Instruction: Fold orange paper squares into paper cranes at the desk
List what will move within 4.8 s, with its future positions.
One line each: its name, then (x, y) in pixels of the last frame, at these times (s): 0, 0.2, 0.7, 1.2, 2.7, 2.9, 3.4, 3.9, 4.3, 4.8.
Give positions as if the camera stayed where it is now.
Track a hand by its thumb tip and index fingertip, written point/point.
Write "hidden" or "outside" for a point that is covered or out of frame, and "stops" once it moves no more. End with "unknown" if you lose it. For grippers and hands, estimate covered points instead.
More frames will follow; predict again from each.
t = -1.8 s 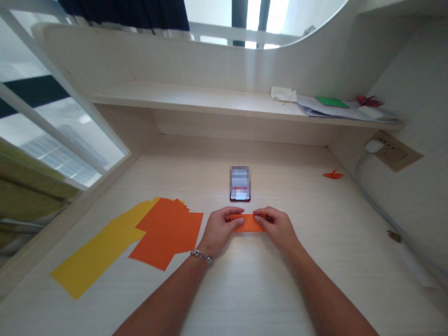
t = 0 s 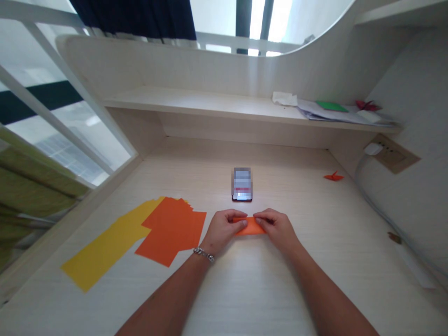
folded orange paper: (251, 227) (251, 228) (249, 229) (248, 235) (249, 233) (249, 233) (251, 227) (255, 216) stops
left hand: (248, 223)/(249, 216) (249, 222)/(250, 220) (251, 220)/(252, 221) (252, 221)/(254, 222) (249, 216)/(250, 216) (248, 215)/(249, 215) (247, 213)/(247, 211) (251, 221)/(252, 221) stops
right hand: (258, 220)/(252, 218) (258, 220)/(254, 215) (259, 216)/(258, 210) (257, 219)/(253, 214) (259, 213)/(260, 208) (256, 215)/(255, 217) (254, 216)/(254, 218) (260, 212)/(258, 212) (257, 214)/(256, 214) (255, 218)/(253, 216)

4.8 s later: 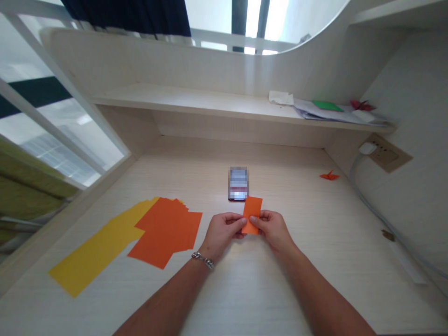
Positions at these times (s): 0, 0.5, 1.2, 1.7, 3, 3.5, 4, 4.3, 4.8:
folded orange paper: (252, 216) (252, 215) (246, 210) (241, 218) (245, 234) (243, 229) (247, 237) (235, 218) (246, 239)
left hand: (248, 220)/(248, 220) (249, 222)/(248, 222) (246, 218)/(244, 219) (242, 216)/(241, 217) (244, 220)/(244, 228) (243, 216)/(243, 223) (246, 222)/(247, 226) (233, 210)/(235, 212) (246, 227)/(249, 230)
right hand: (251, 218)/(250, 216) (250, 219)/(249, 216) (251, 214)/(251, 221) (247, 223)/(249, 228) (249, 225)/(249, 230) (251, 224)/(251, 227) (254, 226)/(250, 230) (263, 220)/(260, 221) (253, 225)/(250, 228)

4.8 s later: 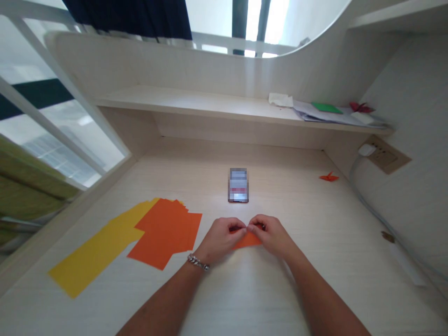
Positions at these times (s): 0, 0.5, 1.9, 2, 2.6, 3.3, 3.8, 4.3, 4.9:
folded orange paper: (246, 240) (259, 232) (236, 239) (236, 238) (238, 240) (238, 241) (241, 239) stops
left hand: (246, 228)/(249, 231) (237, 224)/(240, 226) (242, 226)/(245, 225) (242, 225)/(245, 225) (240, 228)/(247, 226) (242, 232)/(244, 229) (247, 225)/(249, 225) (249, 227)/(252, 226) (250, 231)/(251, 231)
right hand: (252, 226)/(250, 229) (262, 220)/(262, 225) (254, 228)/(250, 224) (254, 226)/(248, 223) (251, 227)/(247, 224) (250, 228)/(246, 226) (250, 222)/(252, 213) (251, 222)/(251, 221) (251, 222)/(251, 223)

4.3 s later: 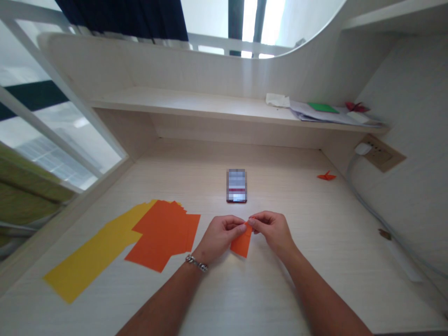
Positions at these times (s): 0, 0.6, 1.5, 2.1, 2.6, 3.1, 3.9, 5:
folded orange paper: (242, 241) (242, 241) (240, 234) (242, 237) (245, 244) (244, 246) (245, 241) (238, 231)

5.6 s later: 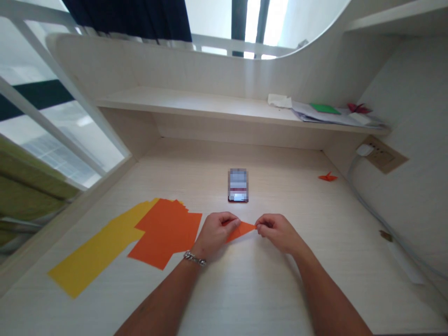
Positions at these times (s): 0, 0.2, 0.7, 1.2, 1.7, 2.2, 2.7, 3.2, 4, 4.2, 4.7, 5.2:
folded orange paper: (239, 231) (235, 225) (242, 245) (250, 232) (247, 213) (248, 223) (245, 231) (240, 233) (240, 231) (239, 231) (240, 225) (243, 228)
left hand: (239, 221)/(241, 226) (236, 216)/(238, 222) (238, 233)/(244, 238) (247, 227)/(249, 220) (242, 217)/(241, 220) (243, 223)/(243, 220) (240, 227)/(242, 225) (238, 223)/(242, 221) (239, 219)/(243, 218) (242, 220)/(243, 218) (242, 218)/(241, 214) (246, 219)/(247, 219)
right hand: (261, 228)/(256, 231) (263, 220)/(260, 220) (255, 229)/(256, 233) (251, 226)/(252, 231) (252, 214)/(249, 217) (249, 224)/(251, 222) (250, 228)/(248, 228) (253, 228)/(245, 224) (246, 225)/(244, 221) (245, 225)/(243, 221) (248, 221)/(250, 215) (250, 217)/(251, 213)

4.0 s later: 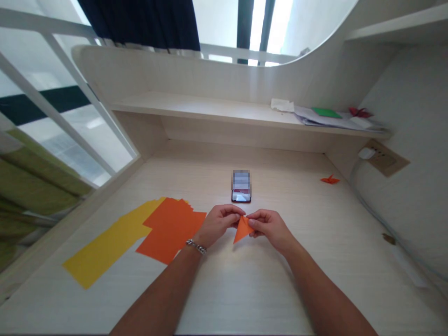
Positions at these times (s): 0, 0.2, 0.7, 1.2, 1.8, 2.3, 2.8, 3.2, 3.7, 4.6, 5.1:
left hand: (242, 217)/(246, 217) (245, 218)/(246, 217) (245, 217)/(244, 213) (249, 217)/(250, 217) (251, 220)/(252, 222) (251, 221)/(252, 221) (251, 219)/(251, 221) (251, 221)/(252, 223) (251, 221)/(251, 224) (248, 219)/(250, 215) (241, 206)/(246, 203)
right hand: (249, 223)/(247, 220) (248, 223)/(246, 220) (251, 219)/(252, 213) (253, 215)/(253, 212) (252, 217)/(252, 217) (253, 217)/(253, 216) (257, 211)/(253, 216) (252, 218)/(252, 220) (253, 216)/(251, 221) (251, 218)/(251, 221) (254, 214)/(253, 217)

